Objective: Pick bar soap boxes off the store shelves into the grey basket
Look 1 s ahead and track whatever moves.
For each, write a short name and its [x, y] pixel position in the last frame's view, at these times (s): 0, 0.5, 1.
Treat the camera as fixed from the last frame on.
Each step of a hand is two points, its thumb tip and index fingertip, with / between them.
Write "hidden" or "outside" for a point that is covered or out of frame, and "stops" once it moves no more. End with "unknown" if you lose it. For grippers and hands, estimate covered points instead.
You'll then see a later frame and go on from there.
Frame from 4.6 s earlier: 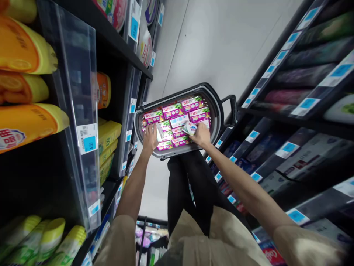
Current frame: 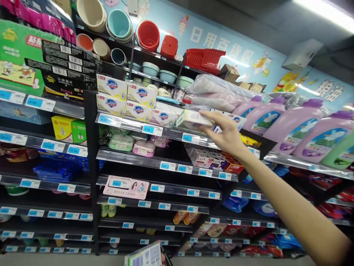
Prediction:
white and green Safeguard soap box: [195, 120] [187, 121] [184, 122]
right hand: [200, 127]/[196, 113] [190, 123]/[186, 114] [188, 122]/[183, 115]

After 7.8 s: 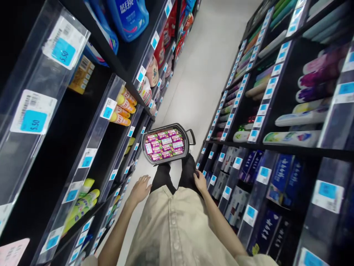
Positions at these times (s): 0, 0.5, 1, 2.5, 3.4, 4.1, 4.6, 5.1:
purple Liby soap pack: [176, 138] [176, 138] [176, 138] [178, 141] [177, 140] [169, 131] [127, 119] outside
purple Liby soap pack: hidden hidden hidden hidden hidden [161, 141] [160, 162] [148, 163]
left hand: [150, 184]/[151, 178] [160, 185]/[159, 183] [177, 174]/[165, 173] [171, 169]/[162, 170] [172, 170]/[163, 172] [160, 138]/[158, 139] [154, 162]/[148, 159] [147, 168]/[145, 163]
right hand: [195, 173]/[195, 170] [191, 150]/[188, 146] [175, 135]/[172, 130] [179, 144]/[177, 138] [179, 143]/[177, 139] [166, 133]/[166, 134] unknown

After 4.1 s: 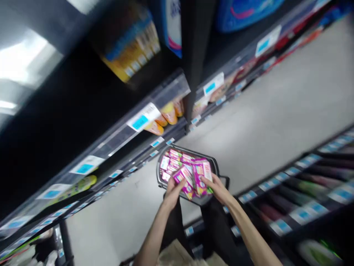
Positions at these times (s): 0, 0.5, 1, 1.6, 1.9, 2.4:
purple Liby soap pack: [202, 176] [158, 147] hidden hidden hidden hidden
purple Liby soap pack: [184, 180] [166, 211] [148, 227] [78, 214] hidden hidden
left hand: [185, 178]/[182, 170] [159, 211]/[155, 189] [141, 244]/[145, 215] [8, 249]/[80, 189] unknown

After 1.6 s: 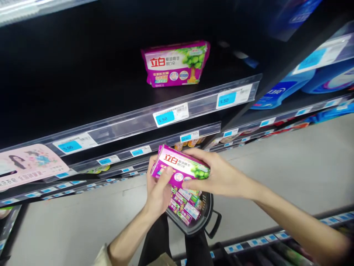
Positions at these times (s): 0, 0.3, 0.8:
purple Liby soap pack: [180, 167] [196, 161] [182, 69]
left hand: [171, 165]/[167, 160] [188, 170]/[174, 147] [178, 65]/[157, 53]
right hand: [181, 186]/[176, 159] [201, 176]/[201, 143] [189, 74]/[201, 36]

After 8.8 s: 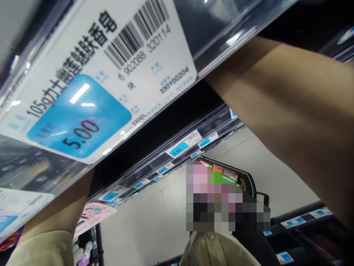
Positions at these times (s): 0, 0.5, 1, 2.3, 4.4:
purple Liby soap pack: hidden hidden hidden [216, 192] [215, 202]
purple Liby soap pack: hidden hidden hidden [230, 199] [264, 218]

